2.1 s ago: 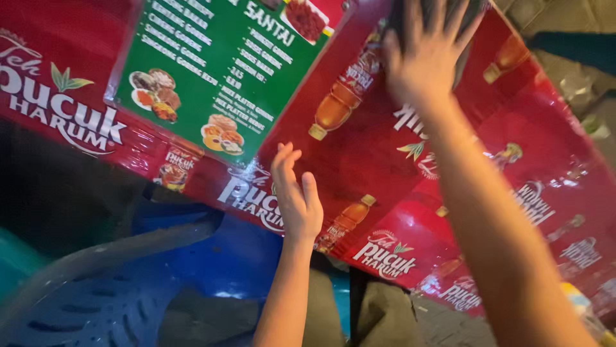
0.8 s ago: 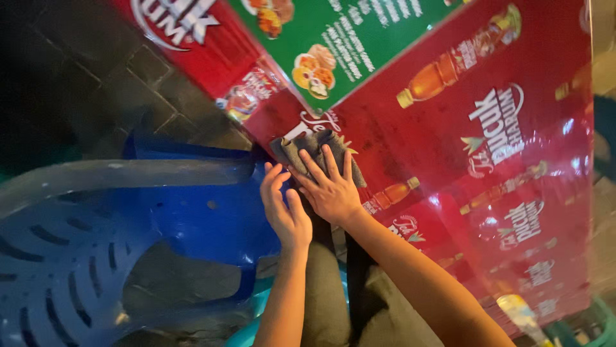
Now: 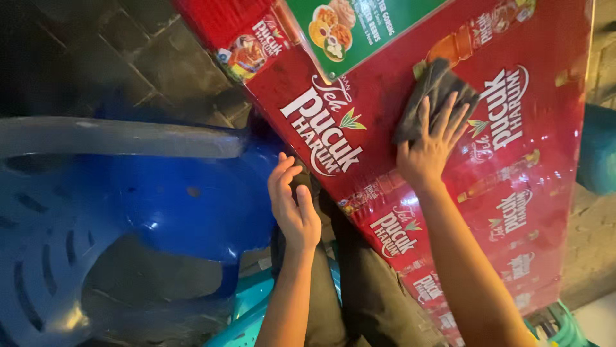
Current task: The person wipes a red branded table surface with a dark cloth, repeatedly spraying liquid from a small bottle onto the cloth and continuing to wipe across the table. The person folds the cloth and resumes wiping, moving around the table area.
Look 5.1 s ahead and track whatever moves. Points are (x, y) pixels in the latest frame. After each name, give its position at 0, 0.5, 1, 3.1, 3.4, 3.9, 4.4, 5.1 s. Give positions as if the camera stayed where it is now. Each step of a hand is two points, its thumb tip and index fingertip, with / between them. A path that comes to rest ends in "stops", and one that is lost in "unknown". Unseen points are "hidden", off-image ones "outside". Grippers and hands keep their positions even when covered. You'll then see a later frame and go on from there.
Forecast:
dark gray cleaning cloth: (435, 104) (343, 189) (358, 172) (484, 47) (363, 134) (504, 95) (393, 162) (386, 218)
left hand: (301, 184)/(299, 168) (348, 219)/(335, 197) (400, 229)/(390, 210) (386, 141)/(372, 107) (404, 117)/(381, 81) (448, 137)/(448, 102) (431, 217)/(453, 180) (417, 273)/(449, 240)
right hand: (402, 133)/(422, 91) (336, 215)/(321, 197) (345, 197)/(351, 175) (468, 38)/(485, 15) (340, 165)/(335, 132) (484, 107)/(506, 86) (382, 171)/(399, 151) (390, 228)/(397, 206)

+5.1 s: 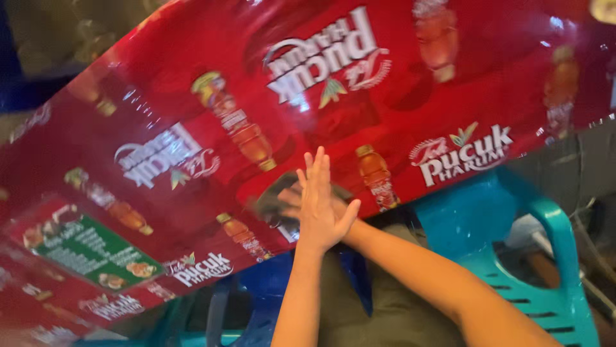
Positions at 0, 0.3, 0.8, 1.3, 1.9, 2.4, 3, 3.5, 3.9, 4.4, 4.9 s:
dark gray cleaning cloth: (294, 200) (306, 105) (427, 159) outside (372, 158) (364, 243) (412, 328) outside (608, 71) (563, 102) (414, 284)
clear spray bottle with yellow nozzle: (604, 10) (604, 10) (604, 10) (604, 10) (604, 10) (604, 10) (604, 10) (604, 10) outside outside outside
left hand: (358, 203)/(323, 156) (373, 190)/(352, 150) (427, 175)/(419, 134) (360, 116)/(328, 84) (373, 183)/(338, 154) (375, 246)/(352, 204) (434, 327)/(406, 277) outside outside/(597, 40) (603, 115)/(554, 75) (469, 298)/(425, 270)
right hand: (311, 194)/(303, 164) (312, 126)/(298, 103) (404, 176)/(402, 152) outside (380, 154)/(362, 135) (395, 271)/(377, 242) outside/(463, 342) outside outside outside outside

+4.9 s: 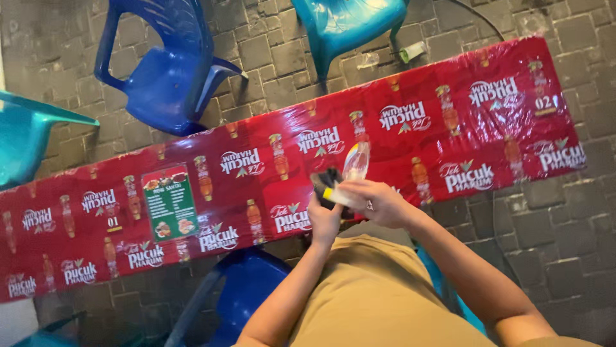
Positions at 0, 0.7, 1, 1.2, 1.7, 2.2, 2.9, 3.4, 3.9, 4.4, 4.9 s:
dark gray cleaning cloth: (328, 188) (282, 226) (302, 222) (299, 220) (321, 207) (322, 202) (351, 202) (318, 202) (319, 201) (299, 225) (253, 228)
clear spray bottle with yellow nozzle: (350, 178) (306, 236) (329, 223) (365, 219) (409, 205) (429, 202) (424, 211) (440, 217) (443, 189) (393, 178) (366, 214)
left hand: (345, 196)/(333, 187) (296, 235)/(289, 219) (311, 223)/(304, 211) (306, 220)/(298, 209) (326, 206)/(319, 197) (328, 202)/(316, 194) (354, 201)/(347, 194) (320, 201)/(312, 194) (320, 202)/(312, 193) (300, 226)/(290, 217) (255, 228)/(246, 219)
right hand: (359, 208)/(341, 187) (297, 249)/(292, 221) (316, 234)/(317, 207) (353, 227)/(358, 200) (393, 201)/(400, 187) (400, 192)/(412, 184) (391, 214)/(395, 203) (403, 225)/(403, 214) (423, 170)/(433, 165) (366, 171)/(380, 168) (335, 229)/(339, 217)

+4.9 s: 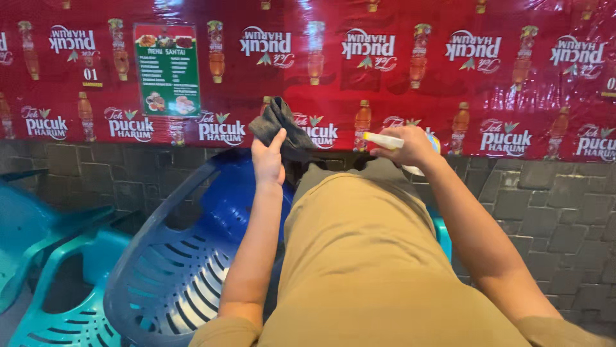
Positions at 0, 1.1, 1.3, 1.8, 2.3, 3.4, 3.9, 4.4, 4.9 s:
dark gray cleaning cloth: (280, 128) (229, 142) (239, 148) (221, 154) (221, 152) (210, 147) (292, 119) (360, 131) (402, 121)
clear spray bottle with yellow nozzle: (409, 147) (333, 118) (315, 125) (311, 145) (328, 152) (333, 133) (460, 196) (447, 164) (494, 130)
left hand: (284, 129)/(274, 115) (232, 145)/(225, 134) (240, 152)/(233, 142) (225, 158)/(217, 152) (224, 156)/(216, 149) (213, 149)/(206, 145) (297, 125)/(289, 114) (359, 141)/(355, 130) (405, 133)/(399, 119)
right hand: (371, 154)/(377, 142) (317, 101)/(334, 93) (290, 119)/(311, 110) (289, 165)/(301, 149) (314, 157)/(320, 139) (293, 142)/(308, 130) (431, 166)/(453, 169) (429, 159)/(450, 150) (470, 136)/(503, 124)

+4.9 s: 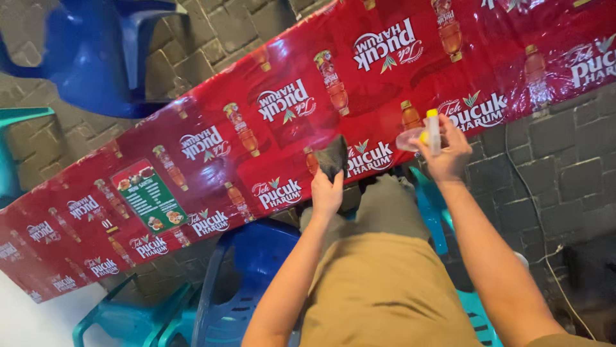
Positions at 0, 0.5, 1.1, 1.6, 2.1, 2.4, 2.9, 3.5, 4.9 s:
dark gray cleaning cloth: (333, 159) (374, 145) (397, 173) (392, 161) (358, 56) (377, 116) (343, 31) (343, 85) (338, 52)
clear spray bottle with yellow nozzle: (422, 137) (443, 107) stops
left hand: (340, 170)/(330, 157) (372, 167)/(368, 158) (388, 185)/(381, 166) (370, 161)/(367, 148) (359, 119)/(351, 102) (354, 115)/(347, 102) (328, 99)/(323, 91) (330, 116)/(327, 111) (319, 97)/(313, 91)
right hand: (411, 140)/(438, 114) (439, 122)/(469, 106) (444, 167)/(480, 159) (370, 177)/(371, 158) (343, 69)/(352, 45) (351, 130)/(360, 105) (335, 44)/(337, 23) (331, 106)/(327, 84) (332, 67)/(329, 42)

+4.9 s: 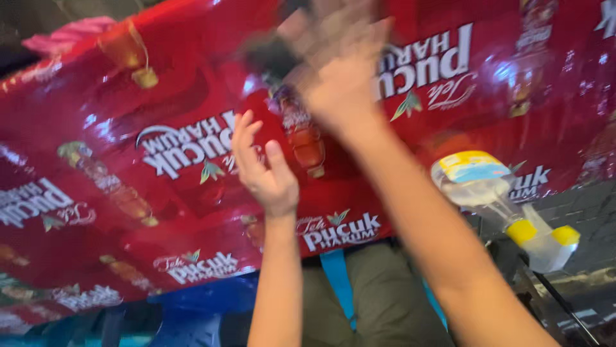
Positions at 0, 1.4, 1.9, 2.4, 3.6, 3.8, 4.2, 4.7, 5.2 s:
dark gray cleaning cloth: (308, 43) (310, 206) (262, 129) (371, 180) (271, 198) (207, 150) (298, 227) (212, 96) (314, 144)
left hand: (268, 143)/(256, 125) (242, 223)/(239, 210) (246, 238)/(243, 225) (268, 256)/(260, 238) (210, 267)/(213, 256) (207, 267)/(209, 256) (219, 265)/(225, 256) (195, 237)/(205, 229) (182, 194)/(190, 189)
right hand: (293, 71)/(290, 21) (287, 226)/(280, 201) (255, 134)/(269, 111) (346, 190)/(367, 170) (251, 213)/(256, 185) (188, 162)/(196, 130) (282, 240)/(294, 214) (176, 112)/(194, 71) (281, 170)/(321, 122)

